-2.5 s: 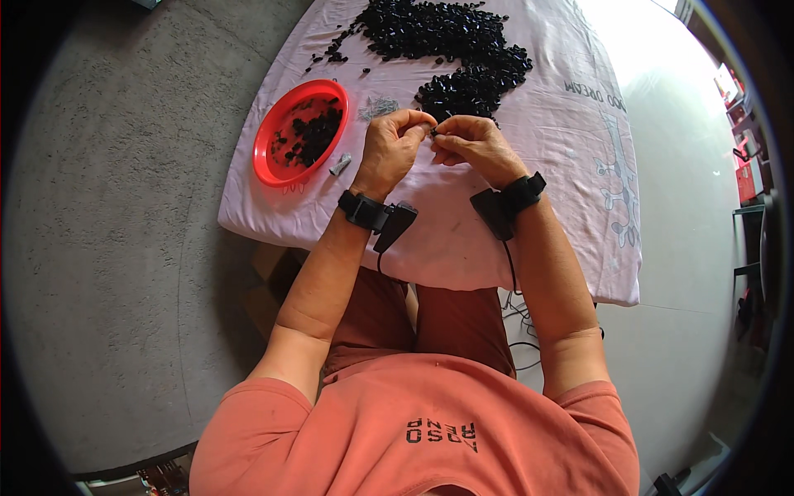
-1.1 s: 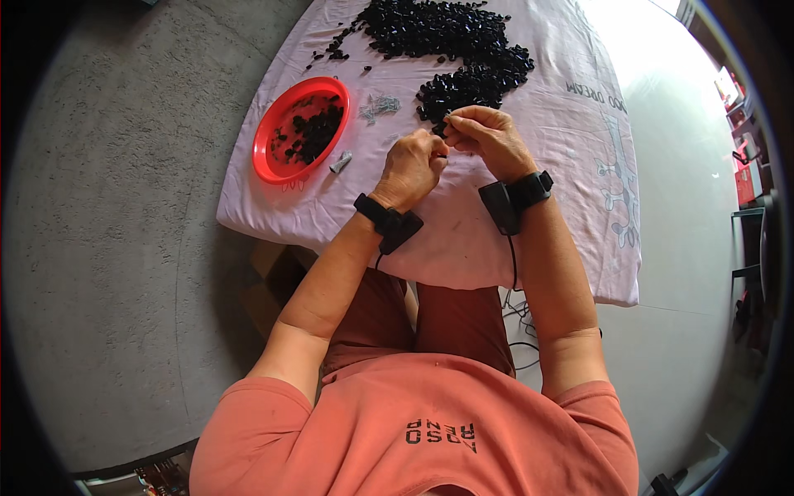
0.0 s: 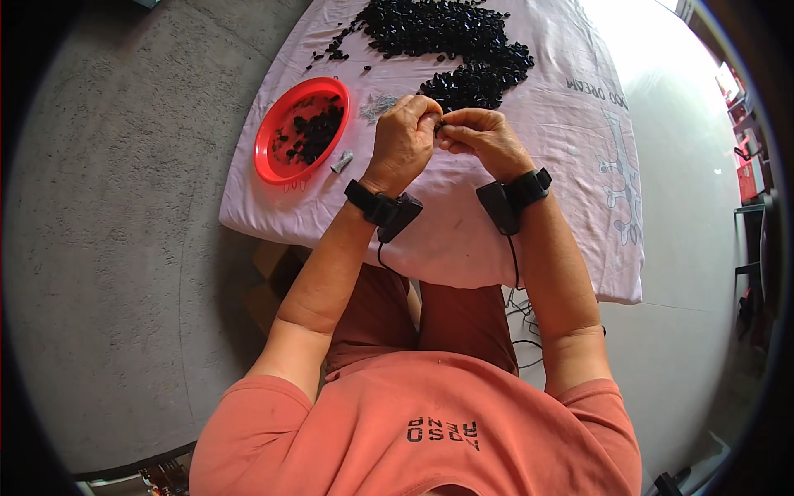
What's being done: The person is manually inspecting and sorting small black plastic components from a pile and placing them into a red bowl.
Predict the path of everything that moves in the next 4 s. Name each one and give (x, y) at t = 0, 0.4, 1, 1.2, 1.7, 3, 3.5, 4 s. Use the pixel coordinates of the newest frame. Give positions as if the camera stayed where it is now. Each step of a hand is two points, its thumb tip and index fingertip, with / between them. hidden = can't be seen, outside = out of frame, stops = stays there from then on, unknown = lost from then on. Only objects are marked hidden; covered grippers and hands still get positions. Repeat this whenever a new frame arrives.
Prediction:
left hand: (434, 113)/(435, 112) (439, 117)/(441, 111) (431, 112)/(435, 110) (435, 114)/(437, 112) (432, 120)/(434, 118) (439, 127)/(441, 119) (445, 138)/(444, 117) (434, 137)/(438, 117)

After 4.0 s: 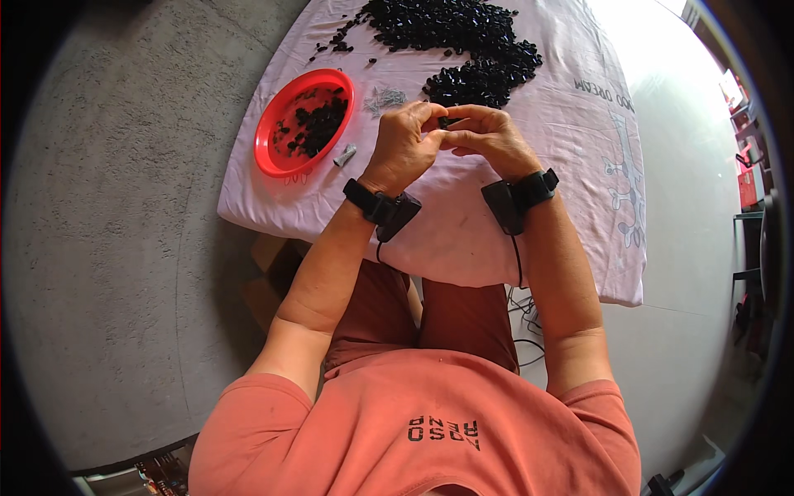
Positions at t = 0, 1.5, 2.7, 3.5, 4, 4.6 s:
small black plastic component: (445, 122) (342, 117) hidden hidden hidden hidden
small black plastic cap: (443, 122) (341, 117) hidden hidden hidden hidden
small black plastic component: hidden hidden (443, 127) (459, 117) (454, 116) (449, 125)
tiny metal spring: hidden hidden hidden hidden (395, 134) (445, 123)
left hand: (441, 132)/(445, 113) (347, 126)/(343, 117) (442, 132)/(443, 127) (392, 114)/(393, 115) (393, 135)/(392, 133) (435, 120)/(441, 116)
right hand: (449, 134)/(439, 115) (494, 95)/(489, 91) (480, 105)/(474, 101) (461, 116)/(456, 115) (464, 117)/(455, 113) (455, 127)/(446, 122)

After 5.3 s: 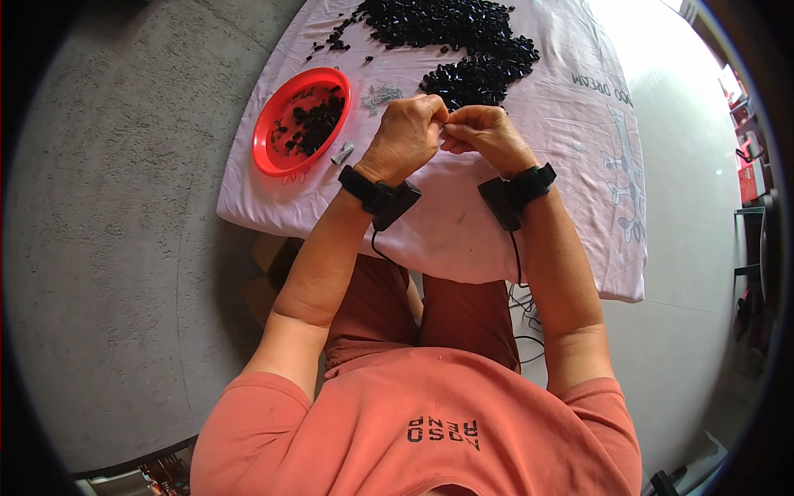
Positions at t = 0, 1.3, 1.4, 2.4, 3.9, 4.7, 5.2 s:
small black plastic component: (444, 124) (454, 112) (454, 112) (472, 96) (490, 87) (474, 96) (456, 115)
tiny metal spring: (443, 122) (452, 108) (452, 108) (472, 92) (490, 85) (474, 94) (455, 113)
left hand: (435, 117)/(441, 118) (446, 102)/(447, 97) (446, 102)/(447, 97) (446, 131)/(442, 125) (441, 108)/(447, 99) (454, 119)/(453, 112) (446, 120)/(447, 115)
right hand: (449, 124)/(442, 125) (464, 108)/(453, 108) (464, 108)/(452, 107) (481, 95)/(473, 95) (500, 86)/(491, 85) (483, 94)/(476, 94) (464, 112)/(458, 115)

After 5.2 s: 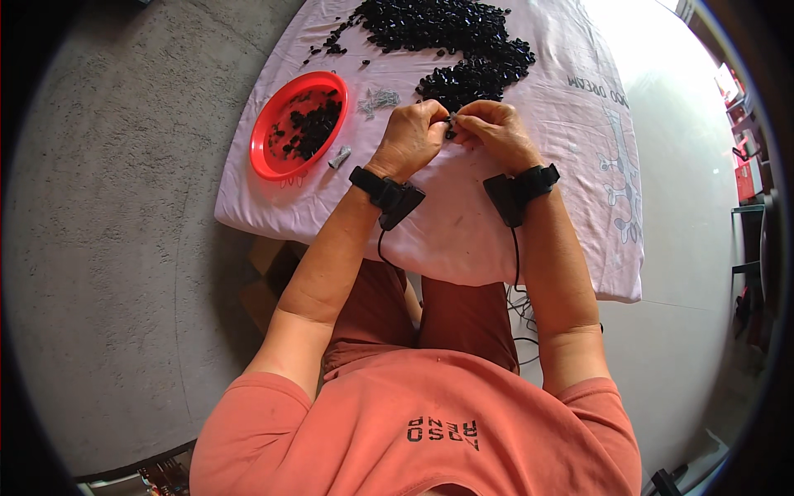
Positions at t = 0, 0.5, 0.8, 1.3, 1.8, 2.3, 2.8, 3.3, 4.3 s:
small black plastic component: (453, 119) (450, 119) (450, 120) (450, 120) (454, 115) (452, 113) (449, 114) (451, 116) (336, 115)
small black plastic cap: (448, 120) (448, 117) (449, 117) (448, 119) (452, 113) (449, 113) (447, 114) (449, 116) (336, 115)
left hand: (443, 123)/(445, 119) (442, 116)/(449, 110) (445, 113)/(449, 106) (443, 113)/(448, 107) (446, 115)/(451, 103) (447, 124)/(453, 102) (446, 125)/(451, 108) (449, 123)/(453, 111) (342, 120)/(339, 109)
right hand: (461, 116)/(455, 118) (457, 119)/(452, 121) (455, 119)/(451, 120) (457, 120)/(448, 116) (457, 118)/(457, 108) (460, 114)/(456, 108) (460, 114)/(455, 110) (463, 112)/(449, 111) (479, 99)/(470, 97)

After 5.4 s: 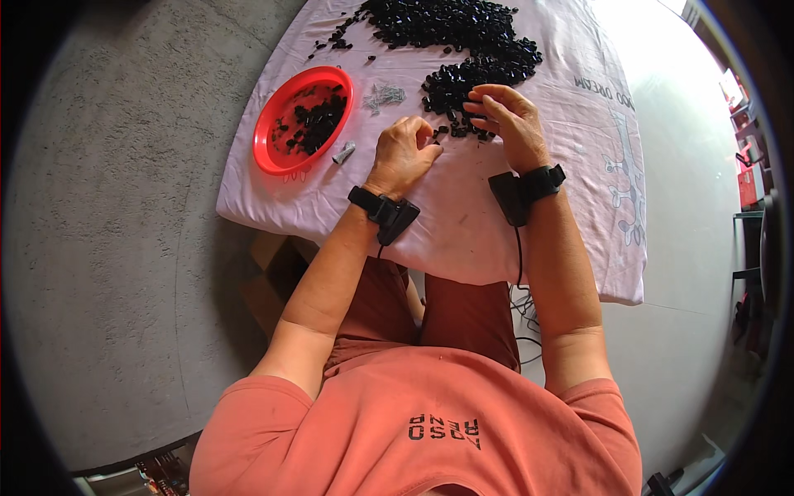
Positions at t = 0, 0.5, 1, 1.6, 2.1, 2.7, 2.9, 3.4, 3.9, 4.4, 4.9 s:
small black plastic component: (437, 141) (445, 129) (442, 129) (419, 134) stops
small black plastic component: hidden hidden hidden hidden (453, 127) (457, 117) (465, 110) (461, 111) (459, 113) stops
left hand: (436, 147)/(429, 136) (437, 138)/(437, 132) (441, 134)/(440, 126) (417, 135)/(415, 128) (440, 137)/(443, 134) (417, 113)/(420, 112) (387, 122)/(389, 119) (394, 122)/(391, 121) (412, 108)/(418, 105) (394, 109)/(398, 110) (413, 112)/(418, 111)
right hand: (486, 96)/(476, 90) (463, 116)/(457, 114) (469, 110)/(462, 108) (467, 114)/(460, 110) (457, 122)/(454, 122) (464, 117)/(457, 111) (473, 106)/(465, 99) (470, 108)/(464, 104) (468, 111)/(459, 106) (464, 116)/(455, 112) (462, 118)/(454, 113)

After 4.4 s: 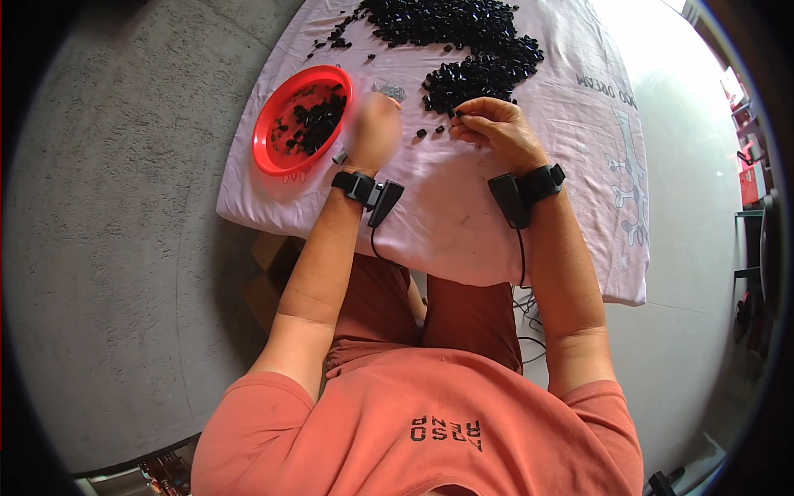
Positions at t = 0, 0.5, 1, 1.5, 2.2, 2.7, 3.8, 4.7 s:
small black plastic component: (458, 113) (456, 115) (452, 122) (453, 124) (455, 124) (453, 125) (446, 129) (450, 119)
tiny metal spring: hidden (422, 114) (448, 119) (451, 121) (454, 123) (452, 125) (443, 128) (449, 122)
left hand: (395, 108)/(398, 109) (414, 110)/(419, 110) (440, 116)/(445, 114) (443, 121)/(448, 115) (450, 130)/(449, 127) (447, 130)/(446, 131) (440, 122)/(447, 133) (445, 118)/(449, 115)
right hand: (465, 115)/(456, 111) (463, 117)/(455, 112) (458, 122)/(450, 120) (456, 125)/(452, 127) (459, 123)/(456, 129) (457, 124)/(455, 129) (453, 131)/(450, 129) (458, 119)/(450, 122)

